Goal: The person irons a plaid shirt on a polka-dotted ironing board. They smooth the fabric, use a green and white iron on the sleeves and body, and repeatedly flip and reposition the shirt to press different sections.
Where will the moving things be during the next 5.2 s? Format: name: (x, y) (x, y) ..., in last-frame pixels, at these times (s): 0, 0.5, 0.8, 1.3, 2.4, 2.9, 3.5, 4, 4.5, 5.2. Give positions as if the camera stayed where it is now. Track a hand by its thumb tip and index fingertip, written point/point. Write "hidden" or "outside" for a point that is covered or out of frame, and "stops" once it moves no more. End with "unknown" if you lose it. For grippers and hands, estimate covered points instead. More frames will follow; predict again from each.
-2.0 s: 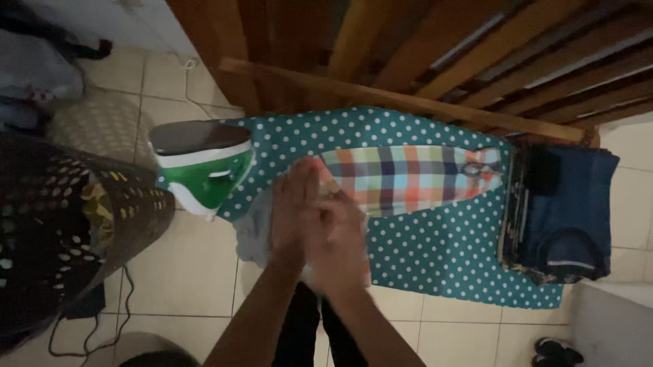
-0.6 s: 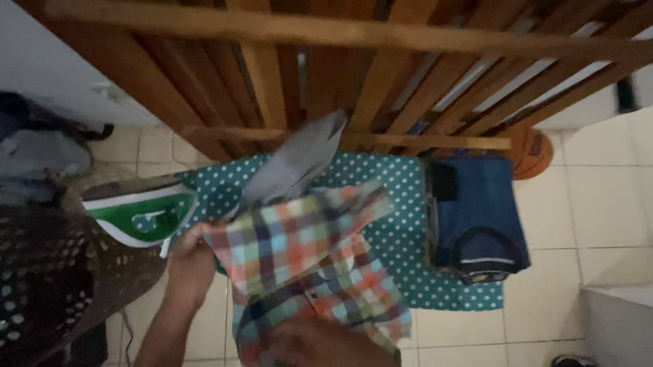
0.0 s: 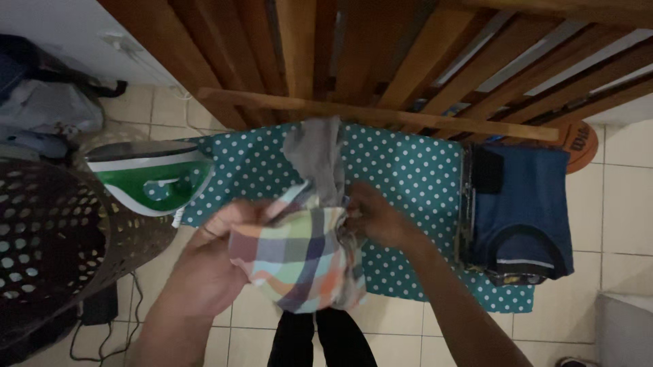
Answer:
plaid shirt with gray hood: (306, 240) (291, 197) (310, 200) (323, 203) (331, 212) (380, 217) (330, 216) (337, 207) (337, 204) (342, 207)
left hand: (251, 228)/(252, 231) (189, 164)/(200, 153) (268, 213)/(247, 200) (277, 210)/(258, 200) (232, 186)/(257, 177) (354, 268)/(376, 246) (252, 190)/(261, 204) (227, 167)/(255, 174) (233, 150)/(217, 135) (295, 151)/(282, 123)
right hand: (344, 224)/(340, 200) (546, 122)/(567, 127) (387, 219)/(412, 200) (437, 161)/(454, 150) (417, 157)/(422, 152) (343, 190)/(346, 196) (417, 152)/(442, 134) (445, 163)/(461, 160) (403, 150)/(409, 141) (419, 171)/(424, 159)

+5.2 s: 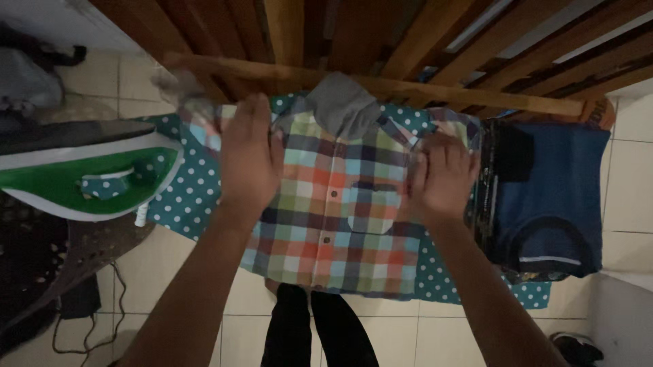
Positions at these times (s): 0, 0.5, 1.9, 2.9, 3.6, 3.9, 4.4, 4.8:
plaid shirt with gray hood: (332, 199) (336, 195) (332, 195) (294, 210) (328, 184) (308, 186) (310, 182) (318, 188)
green and white iron: (92, 171) (92, 171) (92, 171) (104, 205) (291, 188) (288, 156) (276, 217) (256, 242)
left hand: (273, 131)/(256, 96) (261, 125)/(229, 97) (265, 228)/(243, 193) (131, 264)/(120, 255) (240, 195)/(240, 173) (238, 197)/(234, 176) (223, 197)/(227, 172) (214, 190)/(214, 168)
right hand: (421, 154)/(426, 140) (434, 135)/(443, 128) (352, 213)/(366, 176) (131, 320)/(145, 265) (288, 189)/(302, 199) (290, 149)/(304, 158) (282, 228)/(294, 236) (251, 257)/(270, 254)

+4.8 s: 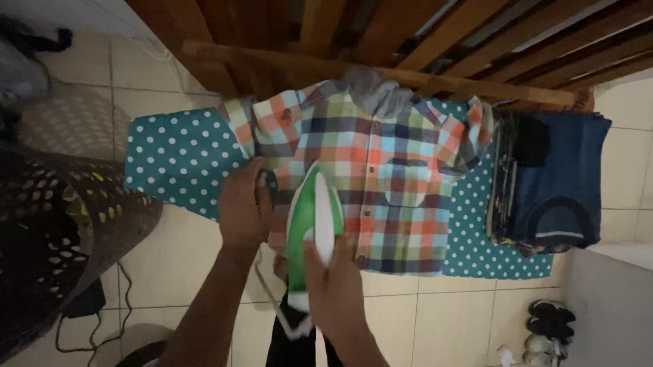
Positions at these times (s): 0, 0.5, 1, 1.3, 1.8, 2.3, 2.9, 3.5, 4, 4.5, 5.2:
green and white iron: (313, 229) (353, 216) (393, 259) (444, 264) (422, 214) (432, 223) (451, 185) (448, 185) (439, 237) (429, 237) (431, 279)
left hand: (259, 181)/(259, 160) (278, 182)/(268, 164) (356, 217)/(338, 183) (358, 219)/(335, 183) (356, 217)/(332, 182) (355, 217)/(332, 181) (401, 121)/(409, 99) (375, 124)/(385, 89) (368, 141)/(365, 104) (333, 218)/(321, 186) (332, 219)/(319, 187)
right hand: (307, 244)/(319, 240) (365, 231)/(359, 230) (392, 277)/(394, 270) (444, 273)/(440, 274) (423, 227)/(425, 224) (431, 235)/(431, 233) (454, 184)/(448, 192) (448, 182)/(439, 185) (437, 243)/(429, 244) (423, 243)/(418, 242) (429, 289)/(423, 281)

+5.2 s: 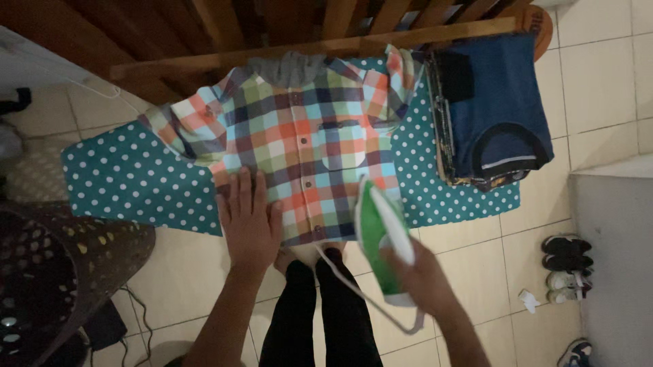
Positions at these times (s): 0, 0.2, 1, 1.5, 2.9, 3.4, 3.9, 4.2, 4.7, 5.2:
plaid shirt with gray hood: (304, 153) (304, 153) (304, 153) (304, 153) (300, 143) stops
green and white iron: (385, 240) (353, 254) (93, 187) (90, 204) (78, 191) stops
left hand: (276, 203)/(257, 175) (252, 223)/(228, 197) (122, 227)/(102, 215) (125, 239)/(105, 230) (203, 98)/(189, 95) (283, 231)/(275, 219) (310, 239)/(310, 225) (305, 234)/(305, 215) (312, 196)/(289, 162) (300, 204)/(264, 174)
right hand: (386, 250)/(385, 244) (358, 277)/(361, 270) (127, 229)/(114, 197) (377, 135)/(389, 123) (366, 88)/(383, 79) (321, 237)/(325, 213) (316, 230)/(318, 221) (322, 228)/(320, 219) (339, 179)/(359, 145) (344, 177)/(362, 143)

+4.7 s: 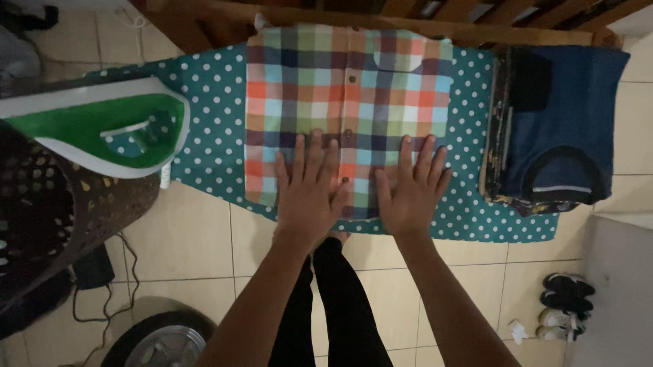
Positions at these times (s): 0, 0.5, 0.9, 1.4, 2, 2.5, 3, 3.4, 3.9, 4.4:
plaid shirt with gray hood: (347, 120) (347, 120) (347, 120) (347, 120) (351, 121) (350, 111) (346, 122) (344, 120) (375, 120) (343, 121)
green and white iron: (102, 124) (102, 124) (102, 124) (120, 135) (274, 173) (309, 143) (286, 214) (292, 206) (293, 105) (264, 188)
left hand: (347, 183)/(331, 141) (333, 189)/(302, 149) (189, 217)/(157, 197) (110, 181)/(123, 178) (242, 202)/(244, 192) (241, 197)/(241, 186) (247, 191)/(240, 187) (246, 188)/(238, 189) (246, 188)/(241, 195) (235, 190)/(234, 194)
right hand: (378, 171)/(408, 138) (384, 170)/(411, 137) (282, 195)/(291, 174) (154, 213)/(167, 184) (267, 173)/(291, 161) (312, 124)/(330, 127) (283, 222)/(303, 205) (293, 199)/(307, 199) (288, 80)/(302, 88) (254, 193)/(277, 171)

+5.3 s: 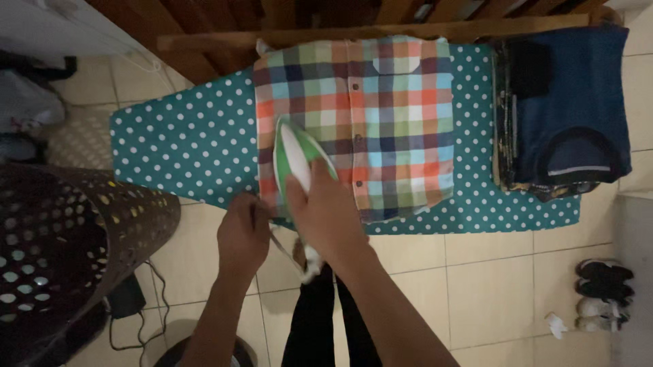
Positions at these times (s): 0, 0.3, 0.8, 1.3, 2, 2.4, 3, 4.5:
green and white iron: (301, 171) (303, 125) (341, 271) (397, 233) (398, 189) (406, 156) (449, 148) (448, 138)
left hand: (259, 206)/(259, 206) (265, 207)/(260, 207) (260, 205)/(253, 209) (354, 216)/(345, 210) (357, 188)/(349, 149) stops
right hand: (292, 179)/(312, 163) (294, 119)/(316, 114) (348, 279)/(353, 268) (405, 247)/(407, 227) (402, 197)/(409, 191) (412, 161)/(419, 157) (457, 139)/(467, 135) (457, 126)/(461, 134)

